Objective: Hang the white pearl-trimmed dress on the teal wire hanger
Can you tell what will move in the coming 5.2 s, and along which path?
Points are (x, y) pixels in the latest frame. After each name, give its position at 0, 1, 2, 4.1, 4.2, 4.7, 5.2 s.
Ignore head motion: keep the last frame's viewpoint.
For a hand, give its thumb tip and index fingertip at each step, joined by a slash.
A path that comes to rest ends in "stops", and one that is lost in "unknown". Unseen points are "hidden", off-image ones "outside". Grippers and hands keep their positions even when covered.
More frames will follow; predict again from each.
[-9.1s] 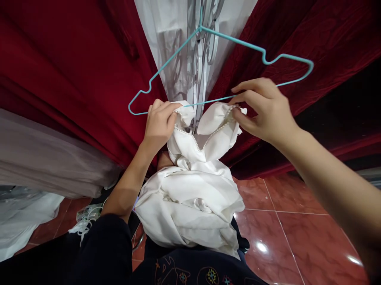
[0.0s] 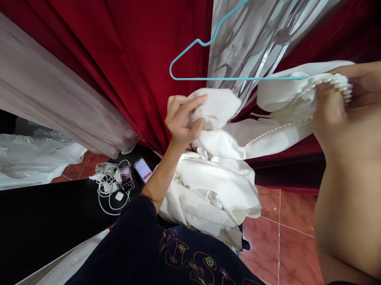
white pearl-trimmed dress: (214, 170) (219, 162) hidden (216, 164) (216, 164) (215, 165) (216, 169)
teal wire hanger: (256, 46) (348, 2) (326, 2) (264, 46) (265, 45) (261, 46) (325, 13)
left hand: (199, 109)/(206, 97) (253, 82)/(285, 76) (242, 84)/(272, 80) (229, 90)/(256, 87) (230, 90)/(257, 88) (227, 86)/(253, 88) (223, 84)/(247, 81)
right hand: (316, 88)/(321, 79) (335, 92)/(343, 68) unknown

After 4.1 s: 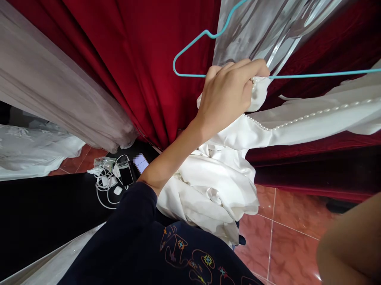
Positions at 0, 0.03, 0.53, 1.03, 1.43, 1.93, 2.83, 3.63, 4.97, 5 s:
teal wire hanger: (277, 38) (278, 37) (274, 39) (346, 3) outside outside outside outside outside outside
left hand: (236, 85)/(264, 84) (236, 85)/(264, 84) (234, 81)/(261, 84) (229, 79)/(255, 76) (206, 102)/(217, 100) outside (190, 33)/(198, 21) (256, 81)/(291, 68) (256, 88)/(279, 74) (257, 88)/(279, 74)

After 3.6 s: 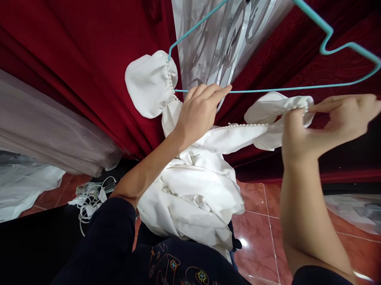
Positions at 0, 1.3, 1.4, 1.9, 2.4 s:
teal wire hanger: (253, 44) (235, 47) (235, 48) (235, 48) (240, 44)
left hand: (209, 101)/(230, 90) (209, 106)/(223, 95) (209, 106)/(223, 95) (158, 63)/(154, 46) (130, 68)/(127, 77)
right hand: (291, 102)/(306, 116) (270, 66)/(271, 55) (250, 83)/(251, 71) (225, 106)/(217, 100) (228, 105)/(223, 102)

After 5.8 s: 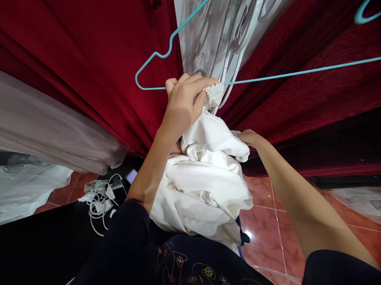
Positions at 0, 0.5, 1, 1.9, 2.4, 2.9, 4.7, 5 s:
white pearl-trimmed dress: (204, 174) (207, 171) (200, 170) (204, 163) stops
teal wire hanger: (250, 38) (265, 27) (265, 23) (272, 12) (252, 25) (251, 24) (251, 21) (248, 23)
left hand: (198, 95)/(219, 88) (200, 90)/(215, 84) (169, 111)/(171, 105) (224, 82)/(243, 78) (203, 89)/(223, 88) (203, 90)/(223, 89) (189, 92)/(205, 85) (185, 90)/(198, 87)
right hand: (227, 128)/(231, 126) (276, 89)/(262, 78) (270, 88)/(261, 83) (272, 90)/(263, 79) unknown

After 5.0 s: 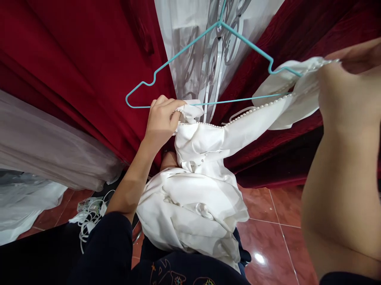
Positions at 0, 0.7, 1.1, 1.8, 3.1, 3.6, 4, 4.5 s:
teal wire hanger: (219, 67) (225, 68) (233, 68) (233, 67) (221, 67) (224, 66) stops
left hand: (177, 111)/(187, 109) (178, 113)/(192, 106) (152, 122)/(146, 121) (186, 64)/(186, 59) (193, 115)/(210, 108) (195, 107)/(197, 103) (162, 125)/(162, 125) (184, 110)/(193, 105)

